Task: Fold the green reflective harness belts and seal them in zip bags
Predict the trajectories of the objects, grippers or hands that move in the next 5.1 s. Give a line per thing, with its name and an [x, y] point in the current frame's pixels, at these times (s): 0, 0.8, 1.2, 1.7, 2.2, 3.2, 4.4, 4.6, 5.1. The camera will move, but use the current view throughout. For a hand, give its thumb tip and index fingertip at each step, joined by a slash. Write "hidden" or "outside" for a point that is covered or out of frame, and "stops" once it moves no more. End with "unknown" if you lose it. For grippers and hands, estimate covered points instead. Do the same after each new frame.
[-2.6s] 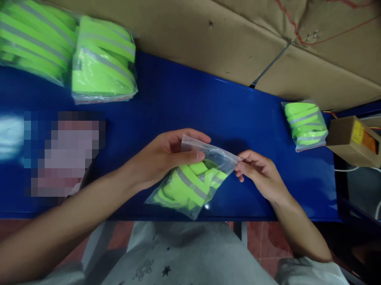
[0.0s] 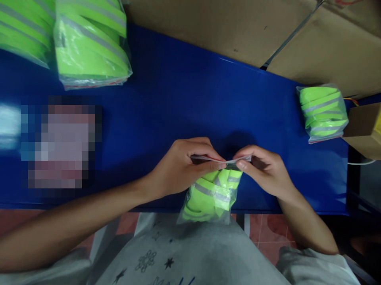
zip bag packed with a green reflective belt: [212, 191] [219, 177] [223, 176] [235, 168] [229, 173] [218, 168] [214, 182] [214, 183] [213, 187]
left hand: [226, 162]/[226, 164] [212, 145]/[211, 145] [211, 144]/[207, 150] [215, 143]/[211, 133] [236, 171]/[241, 147] [216, 137]/[219, 141] [222, 155]/[222, 157] [222, 156]/[222, 158] [224, 159]/[225, 161]
right hand: [236, 164]/[236, 162] [251, 153]/[253, 153] [256, 151]/[257, 151] [274, 147]/[276, 150] unknown

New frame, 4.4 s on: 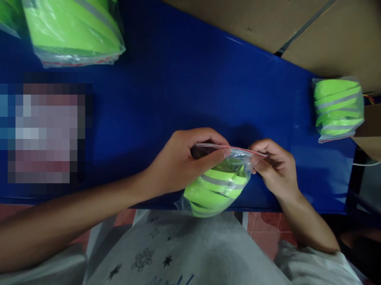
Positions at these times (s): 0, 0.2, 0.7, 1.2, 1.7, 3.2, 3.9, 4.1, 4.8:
zip bag packed with a green reflective belt: [218, 180] [218, 181] [217, 186] [219, 191] [221, 183] [225, 195] [231, 183] [236, 168] outside
left hand: [229, 152]/[228, 154] [230, 154]/[229, 156] [231, 156]/[232, 158] [232, 159]/[234, 162] [230, 151]/[234, 156] [237, 163]/[236, 162] [229, 164]/[240, 136] [235, 192]/[231, 116] [186, 68]/[188, 42]
right hand: [248, 156]/[250, 160] [247, 157]/[251, 160] [243, 162]/[247, 162] [240, 166]/[243, 166] [242, 162]/[245, 159] [239, 167]/[239, 163] [267, 159]/[262, 153] [282, 144]/[271, 134] [323, 112]/[357, 96]

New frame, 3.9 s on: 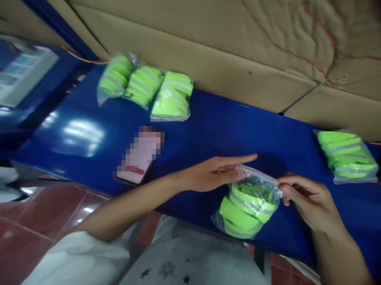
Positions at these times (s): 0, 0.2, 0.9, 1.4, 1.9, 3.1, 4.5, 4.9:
zip bag packed with a green reflective belt: [249, 203] [252, 191] [203, 98] [200, 102] stops
clear plastic zip bag: [347, 156] [347, 156] [341, 148] [245, 170] [238, 171] [253, 174] [254, 164] [256, 169]
green reflective harness belt: [347, 155] [347, 155] [341, 147] [243, 172] [236, 172] [251, 176] [250, 161] [251, 168]
left hand: [247, 182]/[254, 165] [252, 205]/[248, 152] [222, 125]/[223, 113] [248, 164]/[242, 144] [245, 166]/[241, 152] [249, 179]/[244, 164] [239, 166]/[236, 136] [243, 169]/[233, 142]
right hand: [279, 189]/[275, 182] [289, 176]/[281, 168] [327, 155]/[354, 144] [264, 183]/[275, 171] [273, 169]/[264, 164] [287, 165]/[278, 162] [282, 169]/[283, 157] [281, 176]/[283, 165]

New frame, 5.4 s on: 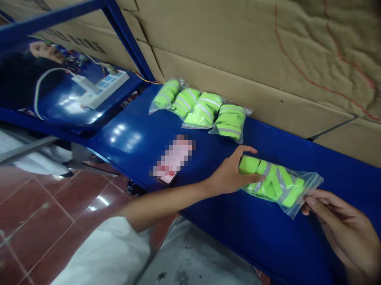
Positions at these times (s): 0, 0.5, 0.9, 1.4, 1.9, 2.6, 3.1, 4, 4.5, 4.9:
clear plastic zip bag: [277, 184] [271, 182] [276, 185] [281, 187] [274, 182] [269, 176] [277, 185] [332, 164] [328, 177] [304, 163]
green reflective harness belt: [272, 181] [267, 176] [273, 182] [278, 183] [271, 179] [268, 175] [276, 185] outside [273, 199] [225, 186]
left hand: [268, 181]/[256, 153] [291, 232]/[278, 210] [289, 232]/[274, 221] [269, 194]/[265, 201] [263, 179]/[266, 172] [251, 162]/[245, 155] [261, 170]/[253, 167] [302, 159]/[293, 152] [276, 194]/[279, 187] [227, 193]/[226, 170]
right hand: [307, 203]/[306, 194] [295, 201]/[297, 205] [283, 228]/[289, 229] [301, 218]/[306, 221] [300, 207]/[295, 205] [295, 193]/[298, 182] [281, 206]/[283, 191] outside [278, 227]/[268, 227] [271, 189]/[272, 166]

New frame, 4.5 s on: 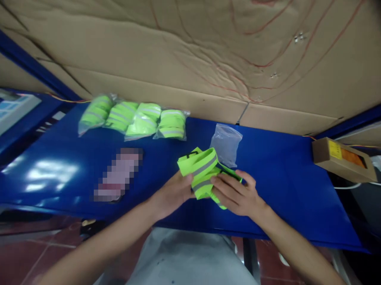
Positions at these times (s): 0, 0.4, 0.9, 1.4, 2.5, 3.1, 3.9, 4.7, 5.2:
clear plastic zip bag: [226, 144] [221, 141] [259, 141] stops
green reflective harness belt: [204, 173] [169, 179] [200, 166] [210, 163] [194, 180] [198, 181] [203, 181] [207, 173] [199, 178]
left hand: [195, 168]/[206, 163] [168, 184]/[171, 167] [201, 173]/[204, 156] [195, 153]/[201, 153] [207, 168]/[205, 159] [200, 187]/[205, 170] [199, 188]/[204, 174] [199, 183]/[200, 152] [202, 179]/[200, 174]
right hand: [218, 194]/[205, 196] [213, 168]/[209, 151] [241, 161]/[239, 144] [231, 164]/[228, 158] [215, 174]/[214, 156] [228, 159]/[228, 150] [238, 159]/[237, 144] [230, 162]/[239, 146] [223, 168]/[224, 148]

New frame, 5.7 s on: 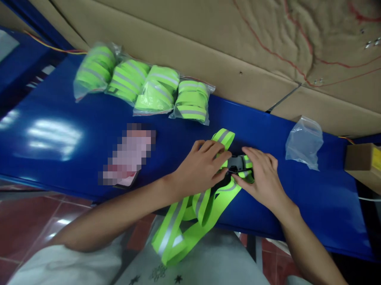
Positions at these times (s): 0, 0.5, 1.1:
green reflective harness belt: [208, 192] [208, 195] [202, 198]
left hand: [227, 167]/[230, 157] [229, 173]/[233, 160] [227, 172]/[227, 168]
right hand: [234, 174]/[242, 151] [236, 177]/[242, 160] [232, 182]/[236, 165]

